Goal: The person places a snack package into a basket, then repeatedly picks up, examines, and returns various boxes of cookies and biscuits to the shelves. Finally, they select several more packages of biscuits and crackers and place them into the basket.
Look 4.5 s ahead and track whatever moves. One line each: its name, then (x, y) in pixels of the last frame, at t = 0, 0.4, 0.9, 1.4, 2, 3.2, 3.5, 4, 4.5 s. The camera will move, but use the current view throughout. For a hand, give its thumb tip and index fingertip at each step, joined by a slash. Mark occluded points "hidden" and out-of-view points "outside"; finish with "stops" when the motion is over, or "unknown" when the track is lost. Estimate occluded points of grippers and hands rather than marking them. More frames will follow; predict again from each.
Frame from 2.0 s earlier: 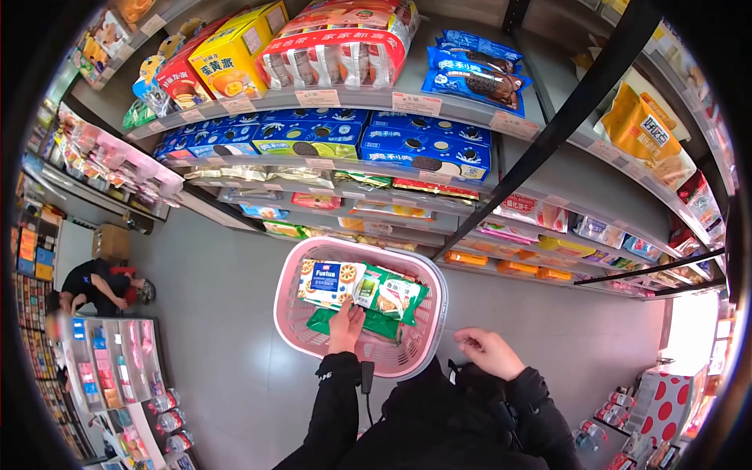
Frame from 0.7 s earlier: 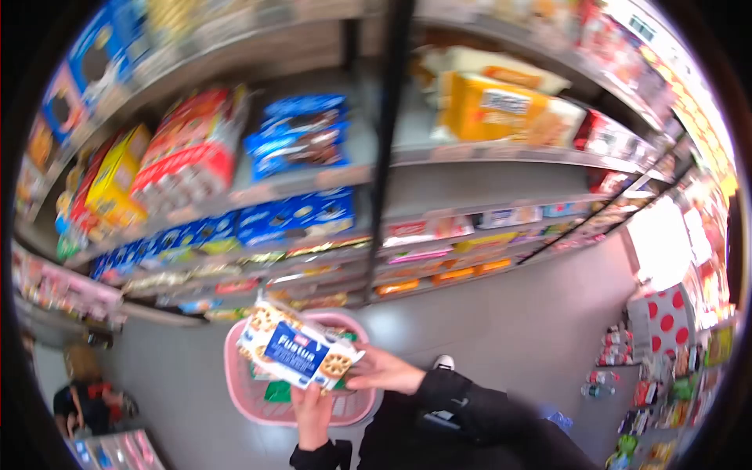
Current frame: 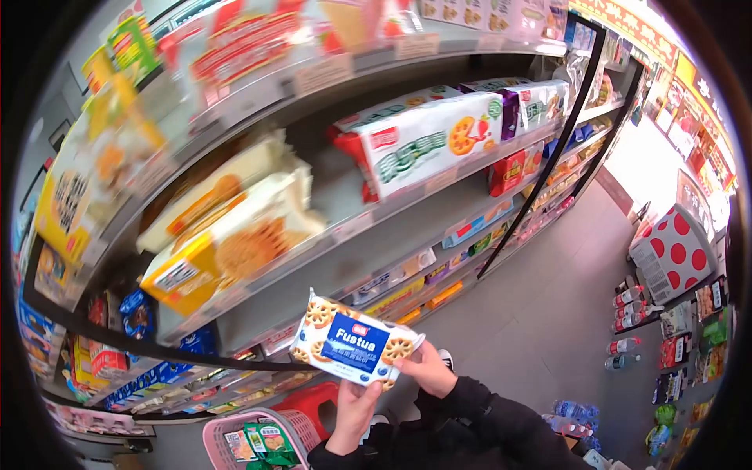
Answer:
white and blue Fustua biscuit pack: (355, 342) (454, 276) (461, 277) (448, 211) (451, 202) (456, 197) stops
left hand: (379, 384)/(367, 358) (402, 296)/(404, 277) (436, 284)/(436, 278) (429, 221)/(424, 223) (428, 204)/(419, 201) (370, 369)/(368, 357) (314, 411)/(316, 401) outside/(263, 465) (253, 448)/(248, 442)
right hand: (394, 360)/(392, 332) (501, 275)/(486, 258) (507, 255)/(489, 257) (497, 205)/(490, 191) (487, 201)/(484, 182) (473, 329)/(463, 318) (409, 382)/(401, 374) (287, 462)/(283, 454) (282, 454)/(283, 445)

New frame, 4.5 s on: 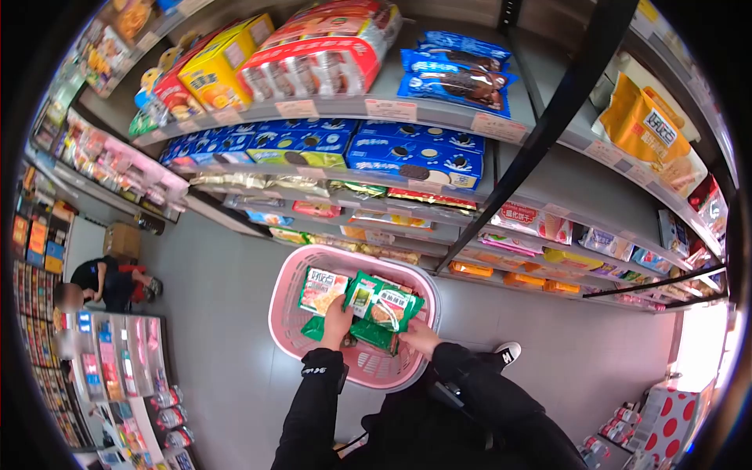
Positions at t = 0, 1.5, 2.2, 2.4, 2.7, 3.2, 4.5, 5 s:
green scallion cracker pack: (382, 303) (426, 307) (646, 294) (657, 276) (652, 231) hidden (642, 208) (642, 208)
left hand: (349, 306)/(343, 295) (382, 326)/(369, 308) (629, 302)/(626, 285) (642, 284)/(638, 268) (643, 228)/(634, 211) (628, 197)/(621, 186) (561, 334)/(558, 324) (445, 346)/(444, 335)
right hand: (399, 335)/(399, 323) (474, 319)/(479, 302) (664, 319)/(669, 306) (672, 299)/(680, 281) (670, 250)/(676, 232) (661, 225)/(662, 213) (611, 329)/(610, 317) (532, 354)/(530, 339)

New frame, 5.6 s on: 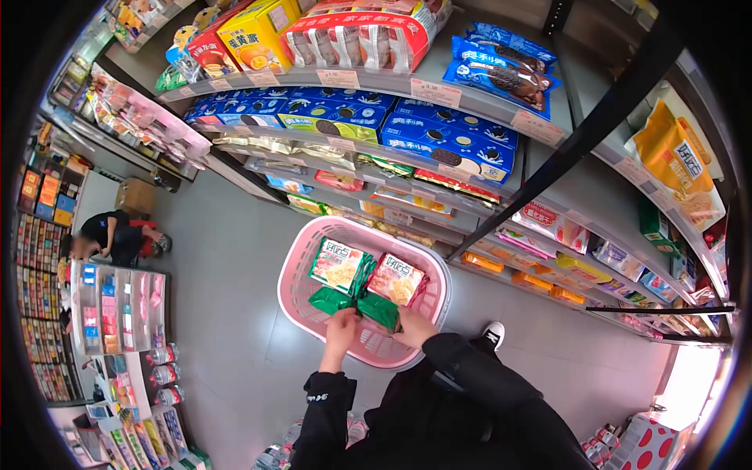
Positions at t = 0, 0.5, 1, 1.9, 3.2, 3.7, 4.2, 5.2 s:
green scallion cracker pack: (378, 310) (374, 307) (374, 301) (591, 300) (668, 248) (665, 244) (665, 245) (664, 238)
left hand: (351, 318)/(352, 310) (342, 341)/(344, 331) (336, 325)/(337, 319) (566, 306)/(558, 285) (656, 209)/(649, 195) (653, 204)/(646, 190) (658, 204)/(651, 191) (398, 319)/(400, 308)
right hand: (393, 335)/(398, 314) (384, 325)/(392, 298) (395, 313)/(401, 288) (623, 328)/(608, 304) (685, 270)/(694, 258) (690, 263)/(692, 255) (687, 262)/(693, 254) (533, 324)/(537, 294)

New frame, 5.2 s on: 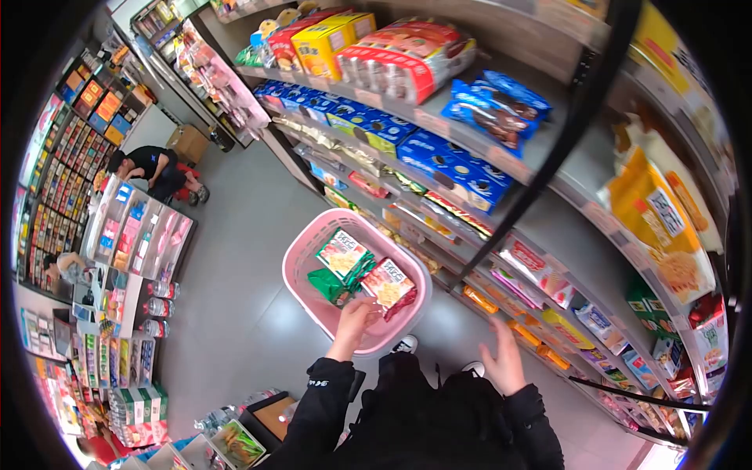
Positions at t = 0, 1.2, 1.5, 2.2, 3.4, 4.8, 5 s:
green scallion cracker pack: (328, 286) (326, 285) (331, 285) (363, 281) (639, 355) (641, 324) (644, 319)
left hand: (369, 306)/(375, 299) (309, 312)/(309, 304) (312, 311)/(313, 304) (327, 293)/(334, 286) (627, 354)/(635, 322) (628, 316)/(630, 290) (620, 317)/(627, 285)
right hand: (483, 348)/(493, 321) (332, 295)/(339, 293) (340, 293)/(343, 291) (405, 292)/(413, 293) (645, 399)/(652, 382) (656, 357)/(670, 351) (654, 371)/(668, 361)

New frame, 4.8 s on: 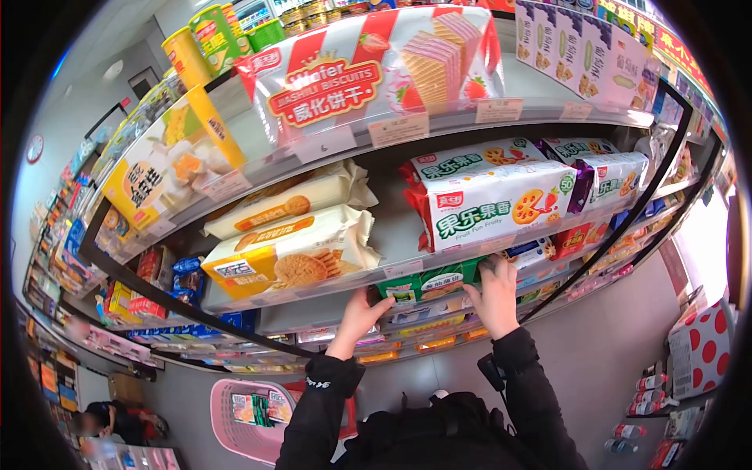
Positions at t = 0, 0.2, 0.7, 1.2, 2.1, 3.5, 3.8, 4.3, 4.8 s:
red and white biscuit pack: (280, 407) (280, 407) (280, 407) (280, 407) (281, 406) (304, 324) (314, 308) (331, 296) (343, 289)
left hand: (392, 301)/(381, 279) (378, 312)/(360, 286) (348, 399)/(349, 387) (277, 434)/(278, 426) (278, 417)/(283, 416) (284, 347)/(282, 332) (298, 318)/(298, 312) (309, 288)/(306, 274) (283, 316)/(280, 305)
right hand: (470, 289)/(482, 266) (475, 304)/(481, 281) (402, 396)/(400, 387) (291, 437)/(290, 431) (288, 402)/(290, 394) (349, 357)/(354, 336) (341, 336)/(344, 310) (341, 310)/(349, 287) (334, 336)/(334, 306)

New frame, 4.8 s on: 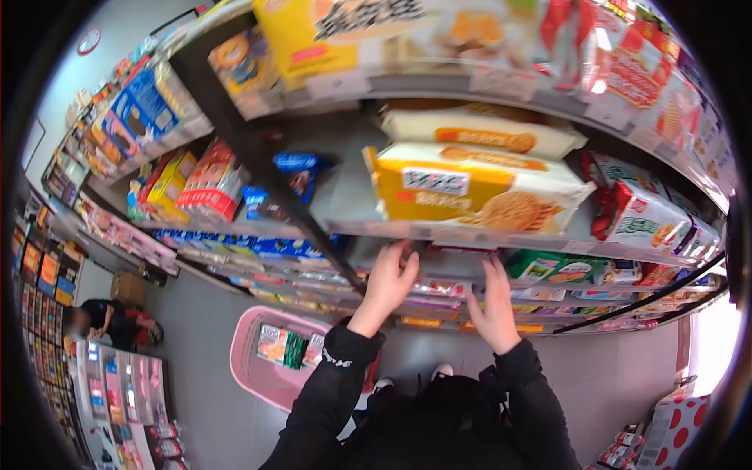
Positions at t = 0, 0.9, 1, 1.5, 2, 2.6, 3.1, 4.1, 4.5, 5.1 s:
red and white biscuit pack: (315, 350) (315, 350) (313, 349) (324, 356) (306, 360) (363, 361) (433, 267) (461, 248) (464, 248) (455, 251)
left hand: (415, 256)/(411, 242) (303, 366)/(307, 365) (306, 366)/(309, 367) (316, 363)/(320, 364) (292, 368)/(303, 370) (323, 362)/(333, 345) (398, 287)/(387, 258) (423, 224)/(422, 224) (442, 231)/(436, 217) (367, 315)/(370, 305)
right hand: (471, 294)/(486, 262) (308, 364)/(308, 356) (306, 358)/(312, 356) (329, 349)/(334, 344) (306, 354)/(308, 346) (387, 357)/(386, 346) (485, 322)/(499, 300) (485, 268)/(502, 239) (488, 259)/(493, 241) (440, 337)/(448, 306)

